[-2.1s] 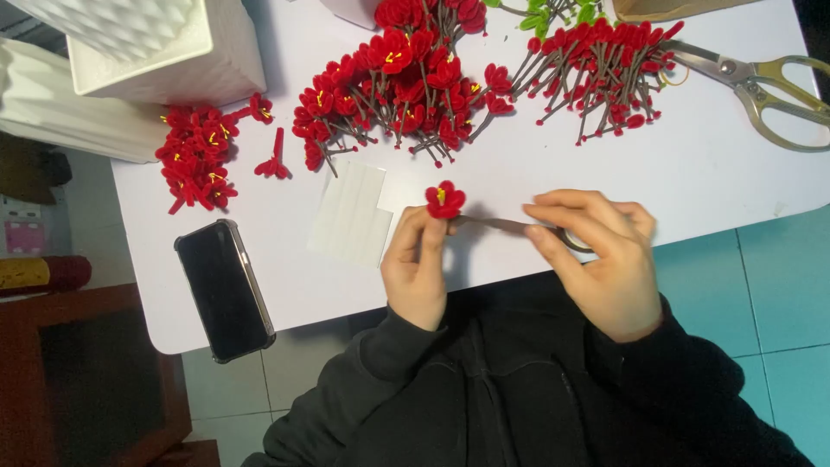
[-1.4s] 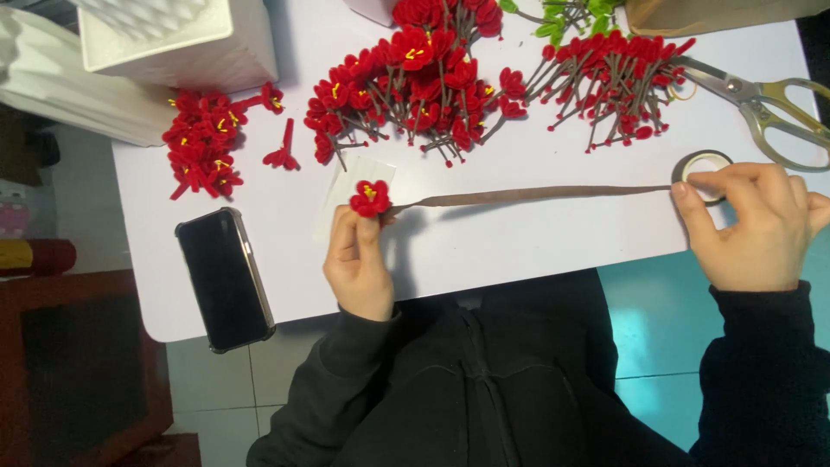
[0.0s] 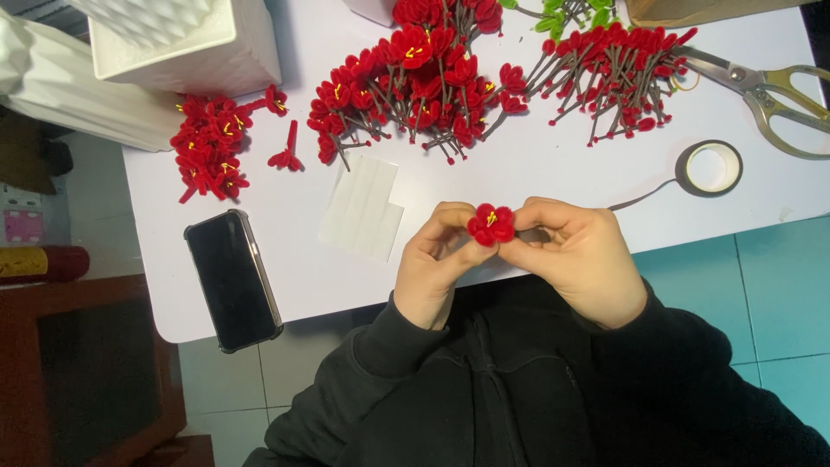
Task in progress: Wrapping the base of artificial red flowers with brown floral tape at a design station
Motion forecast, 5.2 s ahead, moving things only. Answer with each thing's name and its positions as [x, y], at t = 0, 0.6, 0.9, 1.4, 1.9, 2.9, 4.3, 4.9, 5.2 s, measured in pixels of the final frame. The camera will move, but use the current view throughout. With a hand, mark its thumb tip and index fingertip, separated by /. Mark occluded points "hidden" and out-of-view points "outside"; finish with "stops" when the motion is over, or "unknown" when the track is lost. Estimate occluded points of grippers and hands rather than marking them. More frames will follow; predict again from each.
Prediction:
red artificial flower with yellow stamens: [490, 226] [488, 236] [489, 228] [484, 227] [491, 219] [499, 230] [502, 233] [504, 236] [503, 222]
left hand: [496, 242]/[480, 226] [492, 247]/[480, 257] [513, 257]/[496, 232] [500, 236]/[513, 232] [500, 238]/[495, 224] [495, 241]/[505, 233] [496, 245]/[516, 239] [513, 246]/[520, 232] [512, 235]/[533, 228]
right hand: [486, 244]/[492, 237] [501, 260]/[495, 270] [503, 250]/[500, 248] [513, 252]/[497, 253] [508, 244]/[501, 241] [515, 252]/[507, 238] [512, 264]/[504, 258] [523, 251]/[509, 235] [515, 253]/[507, 249]

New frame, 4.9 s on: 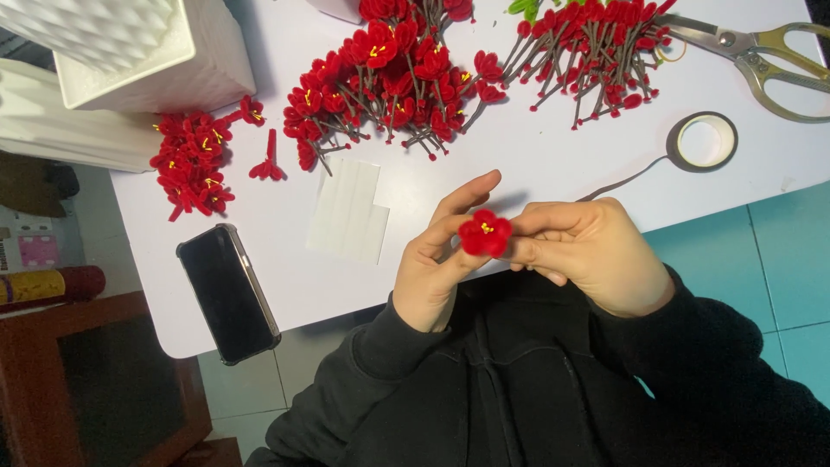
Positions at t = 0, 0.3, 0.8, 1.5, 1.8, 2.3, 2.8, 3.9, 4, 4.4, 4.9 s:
red artificial flower with yellow stamens: [485, 235] [483, 220] [467, 214] [480, 220] [478, 216] [500, 233] [492, 228] [468, 194] [471, 191] [533, 190] [507, 203]
left hand: [491, 246]/[498, 231] [487, 235]/[511, 226] [484, 229]/[493, 201] [481, 237]/[506, 209] [487, 241]/[485, 226] [483, 254]/[504, 232] [489, 250]/[516, 236] [488, 232]/[481, 212] [488, 227]/[481, 224] [500, 217]/[520, 199] [503, 231]/[497, 209]
right hand: [508, 247]/[493, 231] [500, 250]/[493, 246] [490, 249]/[490, 248] [499, 258]/[491, 260] [496, 255]/[486, 250] [507, 258]/[499, 258] [501, 275]/[492, 266] [496, 244]/[490, 241] [499, 244]/[491, 239] [520, 232]/[505, 223] [513, 227]/[528, 232]

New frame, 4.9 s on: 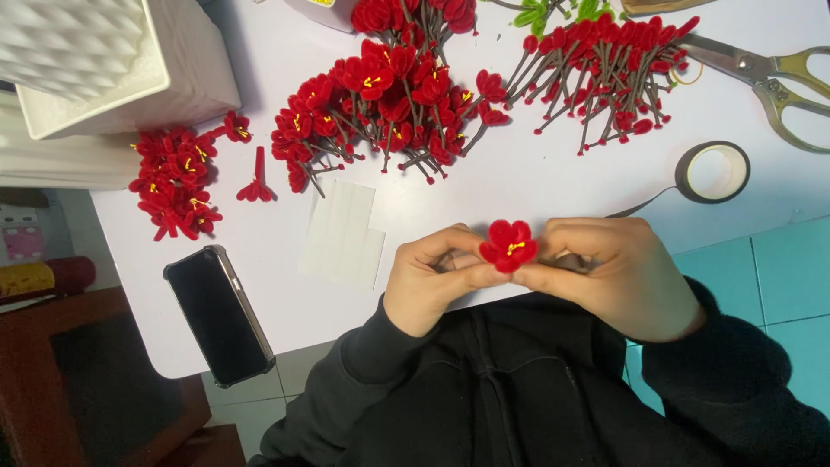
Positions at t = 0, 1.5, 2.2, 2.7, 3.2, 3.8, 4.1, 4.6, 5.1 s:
red artificial flower with yellow stamens: [508, 246] [439, 209] [533, 264] [544, 269] [539, 275] [482, 251] [478, 102] [475, 97] [478, 93]
left hand: [504, 277]/[498, 253] [451, 265]/[406, 207] [509, 318]/[478, 219] [515, 321]/[497, 238] [513, 324]/[498, 249] [497, 290]/[471, 221] [479, 281]/[423, 206] [388, 263]/[355, 214] [271, 194]/[205, 176]
right hand: [514, 272]/[530, 277] [524, 252]/[507, 248] [500, 298]/[501, 284] [481, 304]/[500, 293] [489, 313]/[527, 306] [468, 297]/[496, 277] [471, 145]/[487, 145] [465, 132]/[491, 120] [471, 181]/[496, 116]

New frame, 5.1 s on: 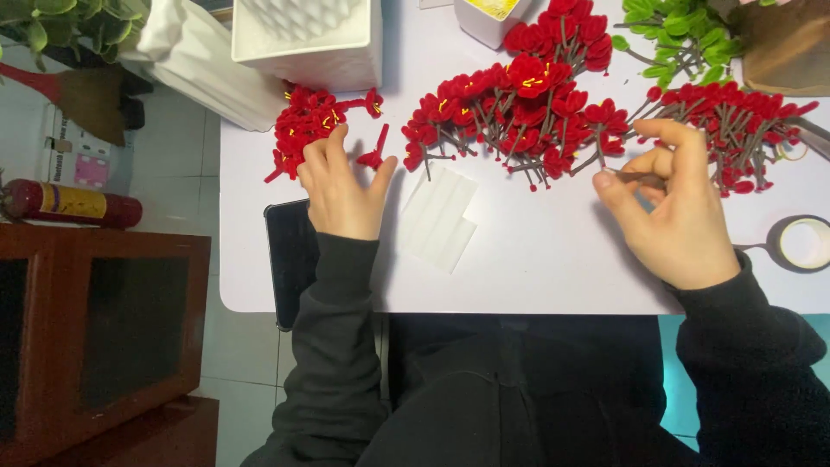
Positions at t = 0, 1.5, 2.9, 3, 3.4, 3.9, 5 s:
red artificial flower with yellow stamens: [372, 156] [591, 245] [515, 215] [516, 224] [555, 234] [601, 257] [603, 258]
left hand: [391, 161]/[344, 130] [609, 283]/[605, 268] [521, 243]/[537, 231] [521, 249]/[511, 237] [556, 263]/[551, 247] [603, 288]/[595, 265] [612, 282]/[598, 263]
right hand: [603, 180]/[639, 131] [613, 276]/[640, 255] [569, 238]/[572, 221] [559, 240]/[564, 230] [589, 281]/[601, 276] [605, 278]/[629, 265] [610, 276]/[620, 277]

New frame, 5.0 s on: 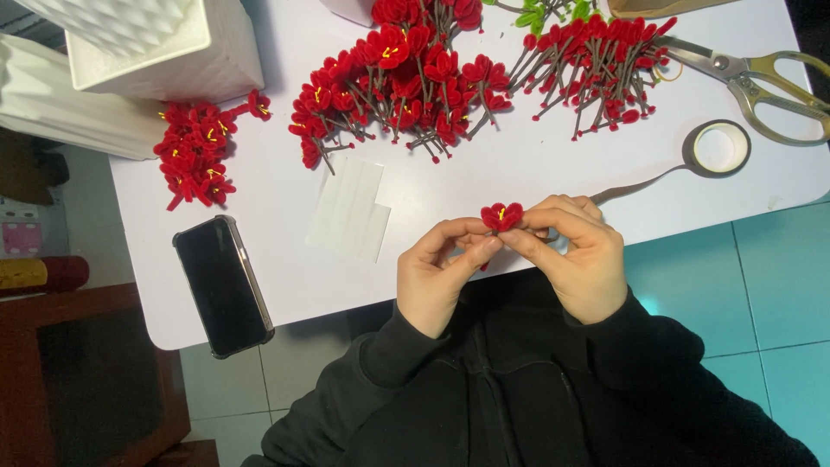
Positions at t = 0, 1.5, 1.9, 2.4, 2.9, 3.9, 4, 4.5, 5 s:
red artificial flower with yellow stamens: [501, 218] [528, 272] [532, 220] [512, 246] [506, 238] [512, 222] [509, 222] [496, 243] [511, 231]
left hand: [501, 241]/[490, 224] [515, 278]/[513, 295] [533, 261]/[509, 222] [522, 267]/[516, 248] [521, 258]/[521, 240] [508, 238]/[512, 247] [507, 238]/[502, 225] [507, 259]/[504, 242] [497, 236]/[506, 238]
right hand: [500, 235]/[510, 234] [531, 284]/[528, 270] [527, 228]/[528, 223] [520, 256]/[517, 248] [522, 256]/[517, 243] [513, 234]/[512, 226] [509, 232]/[503, 224] [508, 255]/[512, 246] [512, 252]/[522, 251]

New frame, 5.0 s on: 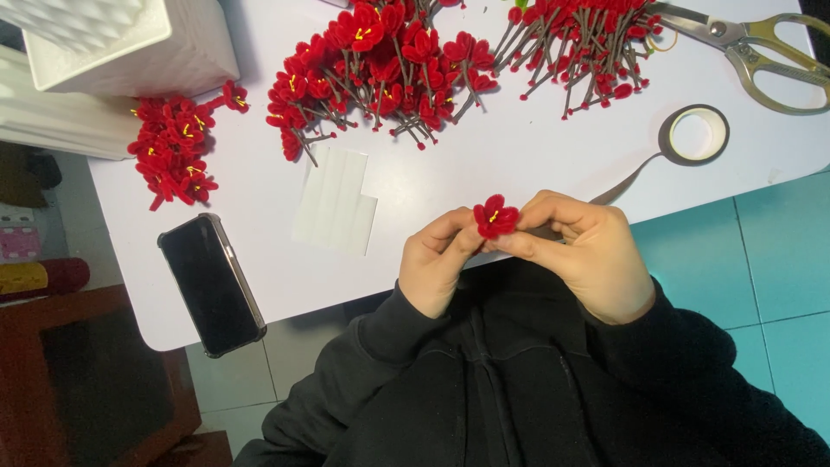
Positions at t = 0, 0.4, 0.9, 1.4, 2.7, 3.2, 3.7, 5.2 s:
red artificial flower with yellow stamens: [495, 218] [492, 238] [488, 211] [488, 213] [472, 236] [477, 212] [481, 217] [481, 201]
roll of brown floral tape: [694, 135] [694, 135] [694, 135] [679, 154] [665, 165] stops
left hand: [482, 224]/[492, 225] [506, 256]/[482, 246] [490, 224]/[494, 220] [493, 226]/[509, 217] [501, 253]/[504, 235] [505, 237]/[490, 213] [493, 233]/[515, 205] [499, 231]/[483, 213]

